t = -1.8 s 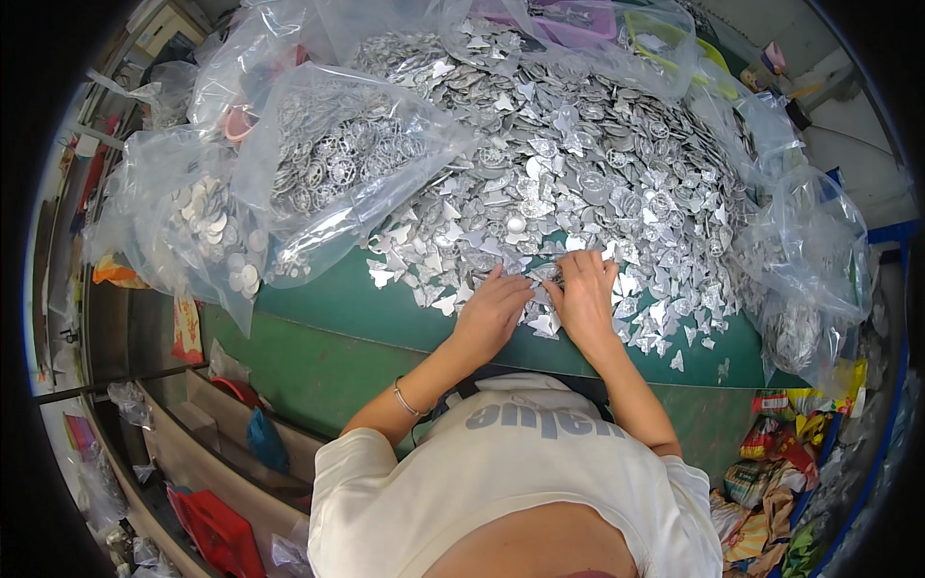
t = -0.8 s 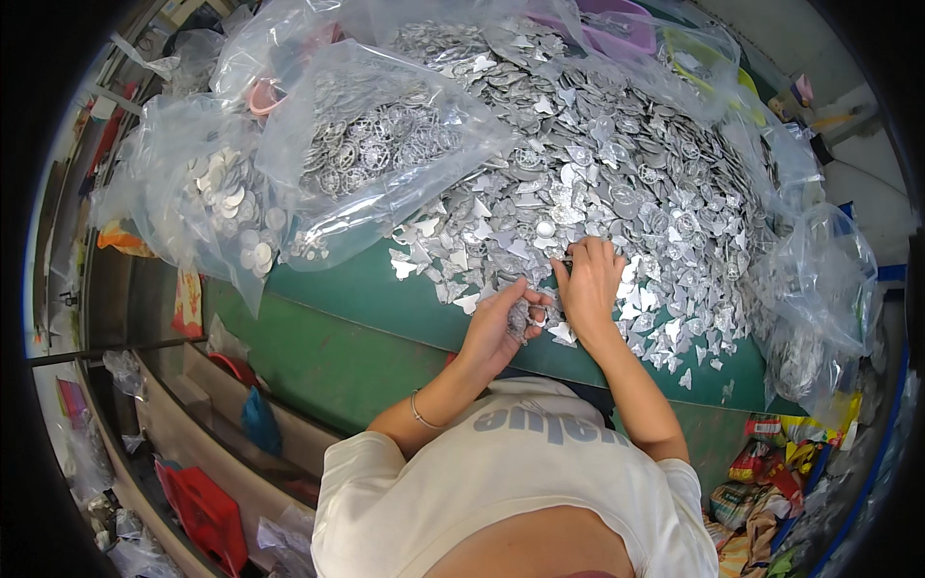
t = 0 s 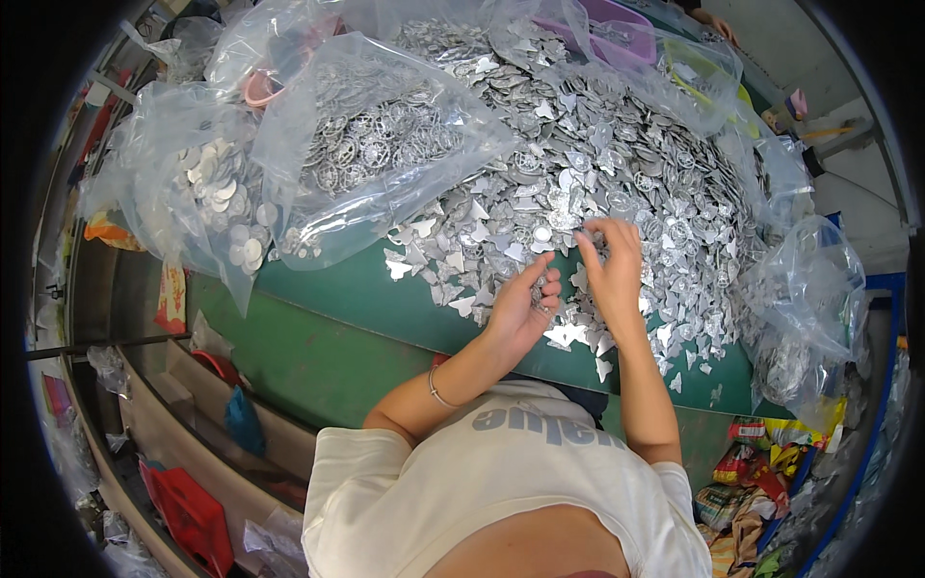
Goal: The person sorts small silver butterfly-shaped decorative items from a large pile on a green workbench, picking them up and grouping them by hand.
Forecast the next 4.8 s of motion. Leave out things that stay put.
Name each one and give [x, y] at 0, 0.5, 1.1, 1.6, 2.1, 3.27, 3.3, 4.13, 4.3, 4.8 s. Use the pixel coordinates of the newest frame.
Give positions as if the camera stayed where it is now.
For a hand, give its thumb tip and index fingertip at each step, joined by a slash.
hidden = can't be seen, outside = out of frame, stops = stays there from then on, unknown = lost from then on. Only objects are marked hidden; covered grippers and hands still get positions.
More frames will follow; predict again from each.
bunch of silver leaf-shaped pieces: [541, 296] [542, 291] [544, 283] [524, 234] hidden [515, 226] [515, 227] [555, 249] [559, 241] [563, 240]
left hand: [541, 260]/[552, 257] [543, 205]/[548, 186] [559, 262]/[563, 279] [546, 228]/[542, 230] [522, 200]/[515, 185] [514, 187]/[525, 204] [513, 188]/[527, 204] [566, 239]/[574, 230] [581, 256]/[591, 245] [579, 241]/[604, 236]
right hand: [574, 239]/[582, 228] [599, 231]/[603, 217] [578, 243]/[573, 231] [598, 238]/[607, 211] [619, 234]/[621, 226] [597, 314]/[608, 286] [595, 321]/[604, 294] [623, 308]/[627, 294] [647, 280]/[659, 265] [640, 291]/[644, 279]

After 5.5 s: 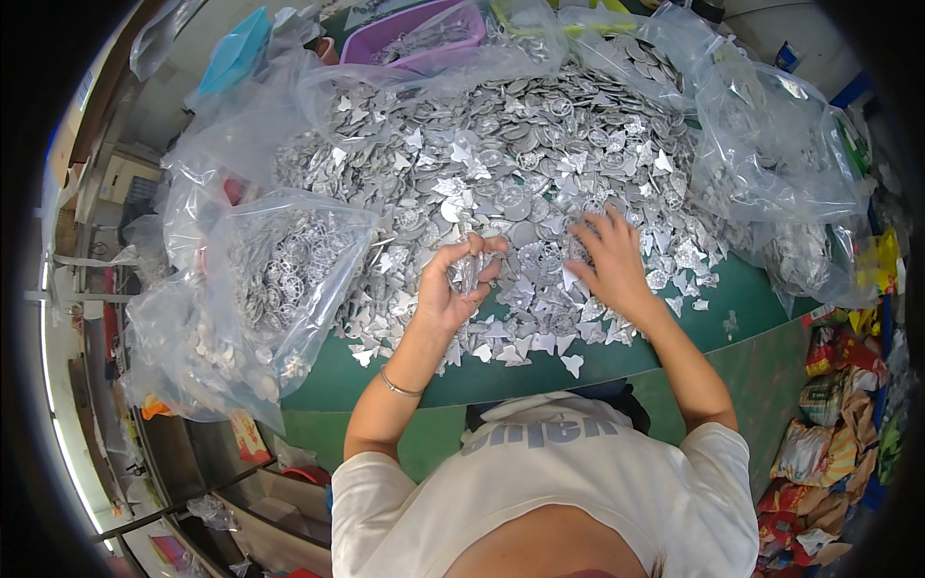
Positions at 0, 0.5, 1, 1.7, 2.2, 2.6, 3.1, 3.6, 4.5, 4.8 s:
bunch of silver leaf-shaped pieces: [467, 270] [500, 219] [521, 233] [549, 255] [546, 255] [559, 269] [613, 259] [660, 250] hidden hidden
left hand: [466, 241]/[474, 248] [528, 217]/[532, 215] [552, 212]/[544, 199] [575, 273]/[573, 268] [541, 247]/[558, 224] [559, 232]/[578, 231] [596, 227]/[604, 226] [667, 262]/[654, 218] [572, 279]/[576, 253] [579, 273]/[584, 246]
right hand: [569, 265]/[576, 229] [552, 258]/[562, 222] [606, 243]/[608, 229] [601, 257]/[587, 255] [638, 216]/[660, 204] [662, 211]/[659, 216] [603, 254]/[612, 240] [650, 248]/[652, 223] [844, 208]/[845, 208] [850, 237]/[857, 229]

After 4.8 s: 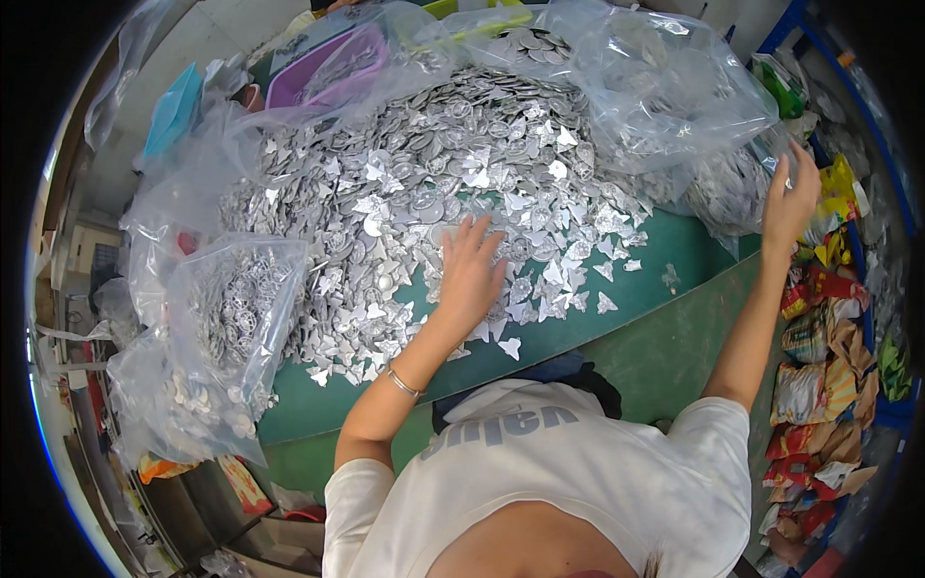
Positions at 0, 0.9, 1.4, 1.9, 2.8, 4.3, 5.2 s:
left hand: [504, 260]/[503, 233] [514, 266]/[508, 243] [497, 286]/[490, 254] [475, 310]/[470, 288] [460, 272]/[466, 271] [551, 308]/[547, 286] [560, 280]/[549, 263]
right hand: [780, 160]/[787, 151] [556, 247]/[551, 228] [562, 243]/[560, 234] [575, 249]/[570, 249] [562, 322]/[561, 299] [587, 281]/[589, 278] [590, 272]/[595, 264]

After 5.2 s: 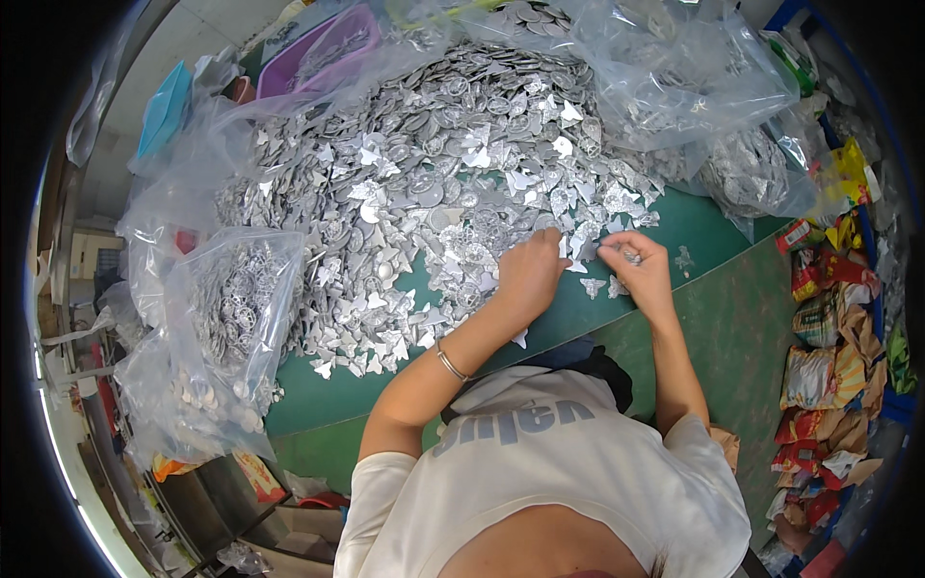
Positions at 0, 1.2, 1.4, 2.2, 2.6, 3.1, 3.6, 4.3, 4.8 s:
small bunch of flat silver pieces: hidden [548, 247] [551, 251] hidden hidden hidden [546, 263] [464, 300] [407, 326]
left hand: [567, 263]/[555, 245] [562, 256]/[555, 246] [557, 257]/[550, 249] [578, 276]/[570, 253] [574, 271]/[566, 249] [572, 251]/[567, 245] [555, 240]/[570, 236] [528, 263]/[550, 258] [395, 311]/[402, 297]
right hand: [598, 255]/[604, 245] [616, 234]/[614, 229] [591, 261]/[594, 243] [590, 262]/[588, 239] [611, 241]/[610, 238] [645, 243]/[647, 235] [662, 211]/[672, 205] [528, 302]/[519, 291] [512, 294]/[504, 290]

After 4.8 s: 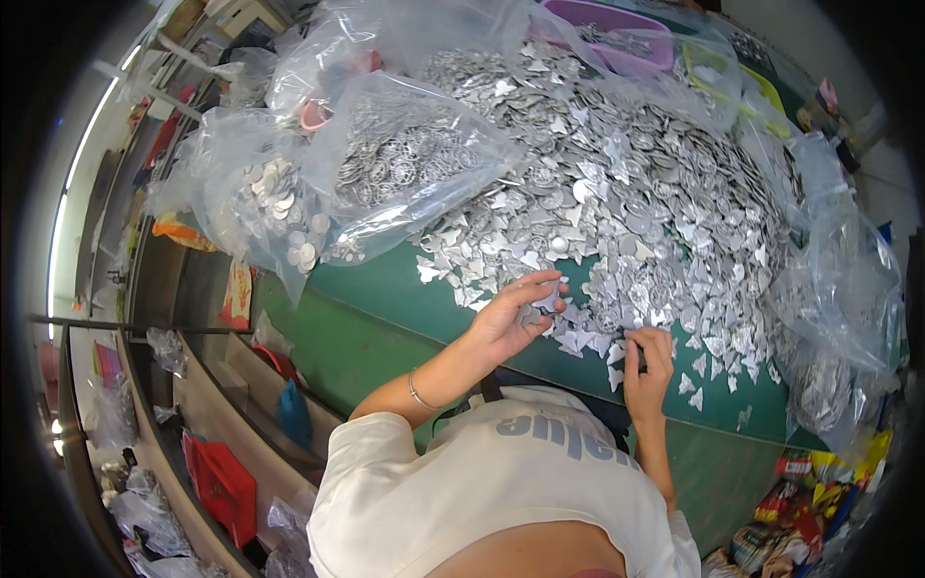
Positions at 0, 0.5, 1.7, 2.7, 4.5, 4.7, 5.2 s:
small bunch of flat silver pieces: [543, 301] [553, 53] hidden hidden hidden hidden hidden
bunch of round silver openwork pieces: hidden hidden hidden [748, 313] [735, 345] [750, 314] [756, 311]
left hand: [548, 282]/[556, 275] [542, 33]/[539, 29] [563, 303]/[576, 291] [697, 295]/[713, 269] [698, 244]/[696, 232] [701, 227]/[701, 222] [709, 242]/[710, 237]
right hand: [634, 343]/[632, 336] [602, 356]/[614, 326] [613, 322]/[622, 303] [751, 308]/[747, 308] [743, 316]/[737, 308] [744, 297]/[748, 305] [747, 293]/[746, 302]

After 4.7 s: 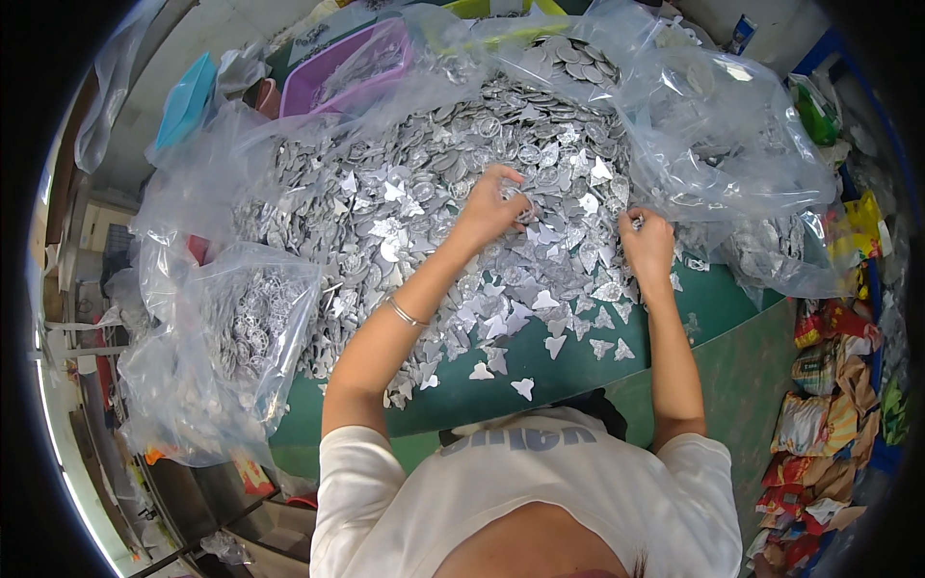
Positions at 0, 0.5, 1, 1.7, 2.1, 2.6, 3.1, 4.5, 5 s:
bunch of round silver openwork pieces: [637, 224] [638, 222] [625, 262] [480, 335] [314, 343] hidden hidden hidden hidden
round silver openwork piece: hidden hidden hidden hidden hidden hidden hidden [513, 235] [555, 167]
left hand: [524, 191]/[522, 185] [546, 193]/[544, 187] [521, 188]/[526, 182] [462, 315]/[486, 300] [289, 325]/[305, 312] [286, 335]/[273, 320] [386, 334]/[371, 310] [420, 254]/[411, 228] [474, 198]/[460, 183]
right hand: [619, 215]/[631, 215] [616, 212]/[622, 220] [624, 229]/[610, 223] [463, 350]/[462, 310] [473, 329]/[468, 321] [410, 314]/[412, 304] [427, 307]/[424, 297] [502, 210]/[489, 210] [542, 165]/[541, 155]

